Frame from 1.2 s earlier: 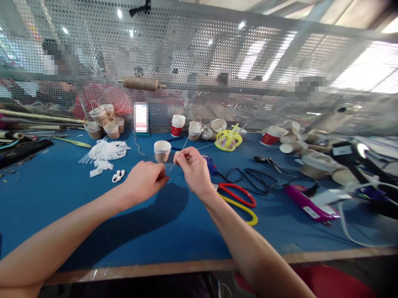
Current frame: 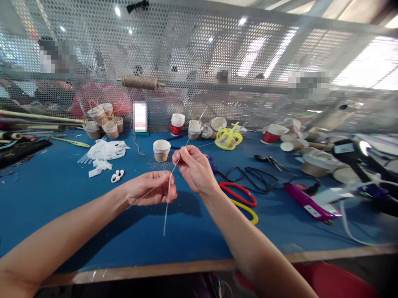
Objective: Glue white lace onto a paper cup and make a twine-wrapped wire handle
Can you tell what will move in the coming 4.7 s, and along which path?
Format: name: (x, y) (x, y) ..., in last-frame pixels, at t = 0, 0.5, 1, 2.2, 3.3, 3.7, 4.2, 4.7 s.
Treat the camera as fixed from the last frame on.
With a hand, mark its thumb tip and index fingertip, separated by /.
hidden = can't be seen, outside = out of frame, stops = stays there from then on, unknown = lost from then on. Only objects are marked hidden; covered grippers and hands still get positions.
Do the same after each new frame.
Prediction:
left hand: (168, 174)/(170, 183) (174, 177)/(168, 186) (171, 187)/(162, 187) (166, 175)/(169, 181) (169, 183)/(162, 187) (169, 184)/(160, 187) (169, 185)/(159, 188) (170, 181)/(162, 184)
right hand: (182, 148)/(184, 155) (180, 147)/(182, 154) (175, 150)/(179, 157) (182, 147)/(184, 153) (180, 146)/(182, 152) (173, 152)/(177, 156) (169, 156)/(172, 162) (171, 152)/(175, 157)

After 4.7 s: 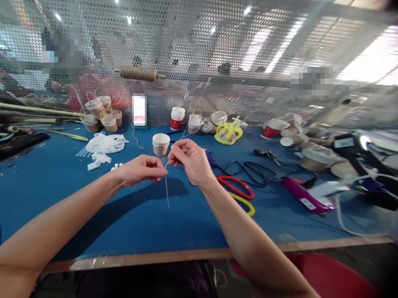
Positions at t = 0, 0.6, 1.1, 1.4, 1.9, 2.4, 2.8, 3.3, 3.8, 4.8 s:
left hand: (169, 173)/(161, 176) (169, 177)/(161, 180) (160, 174)/(153, 176) (151, 167)/(148, 173) (159, 176)/(153, 181) (161, 172)/(159, 179) (163, 181)/(152, 182) (160, 173)/(158, 179) (168, 185)/(161, 186) (159, 184)/(157, 182)
right hand: (171, 145)/(175, 149) (178, 140)/(179, 144) (175, 142)/(179, 149) (168, 142)/(174, 148) (174, 144)/(180, 149) stops

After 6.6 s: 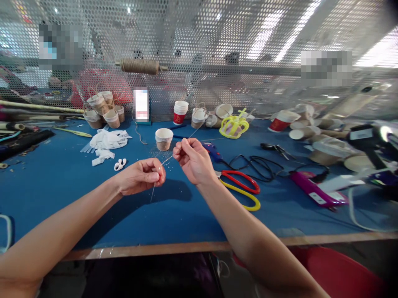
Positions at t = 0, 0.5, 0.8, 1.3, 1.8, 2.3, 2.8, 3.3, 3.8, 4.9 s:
left hand: (161, 176)/(160, 175) (158, 171)/(161, 174) (162, 173)/(158, 183) (167, 178)/(160, 179) (167, 179)/(161, 180) (172, 184)/(161, 184) (167, 178)/(172, 179) (167, 176)/(168, 189) (168, 176)/(163, 183) (164, 175)/(171, 182)

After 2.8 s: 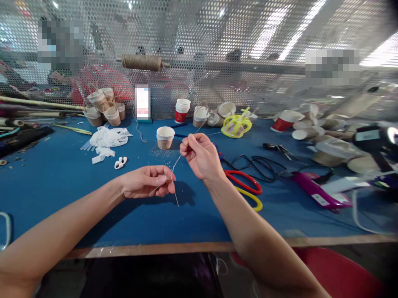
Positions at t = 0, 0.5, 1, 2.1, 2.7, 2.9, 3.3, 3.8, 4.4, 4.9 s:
left hand: (168, 178)/(173, 179) (168, 175)/(170, 189) (170, 175)/(164, 182) (166, 175)/(173, 181) (180, 191)/(169, 194) (164, 175)/(161, 181) (169, 174)/(169, 184) (168, 177)/(162, 181) (171, 179)/(173, 194) (167, 179)/(161, 182)
right hand: (187, 133)/(193, 141) (187, 134)/(192, 140) (188, 134)/(193, 139) (188, 133)/(194, 139) (187, 133)/(193, 140) (187, 135)/(192, 140) (194, 130)/(198, 137) stops

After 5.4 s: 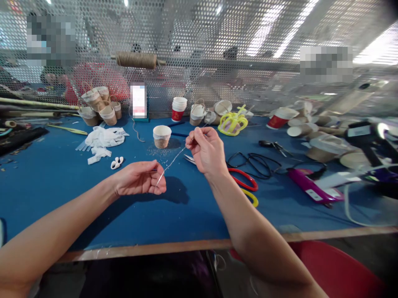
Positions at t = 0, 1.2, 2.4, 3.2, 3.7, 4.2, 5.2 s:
left hand: (159, 162)/(161, 174) (173, 185)/(162, 188) (162, 164)/(159, 169) (165, 170)/(158, 173) (168, 178)/(159, 181) (164, 171)/(164, 179) (167, 174)/(158, 176)
right hand: (194, 126)/(199, 133) (190, 128)/(196, 135) (199, 124)/(202, 132) (197, 125)/(201, 133) (196, 126)/(200, 133) (199, 123)/(202, 132) (202, 122)/(206, 130)

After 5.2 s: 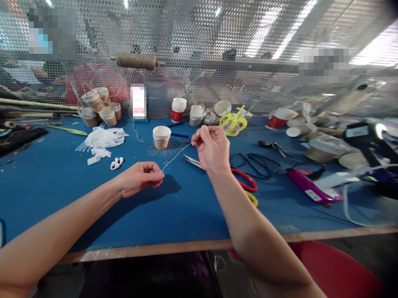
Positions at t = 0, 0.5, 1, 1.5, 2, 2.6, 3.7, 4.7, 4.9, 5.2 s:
left hand: (167, 174)/(158, 177) (163, 164)/(157, 172) (166, 175)/(164, 183) (160, 172)/(157, 176) (159, 166)/(154, 168) (162, 168)/(162, 176) (167, 178)/(162, 185) (157, 161)/(152, 164) (150, 158)/(149, 164) (161, 168)/(159, 170)

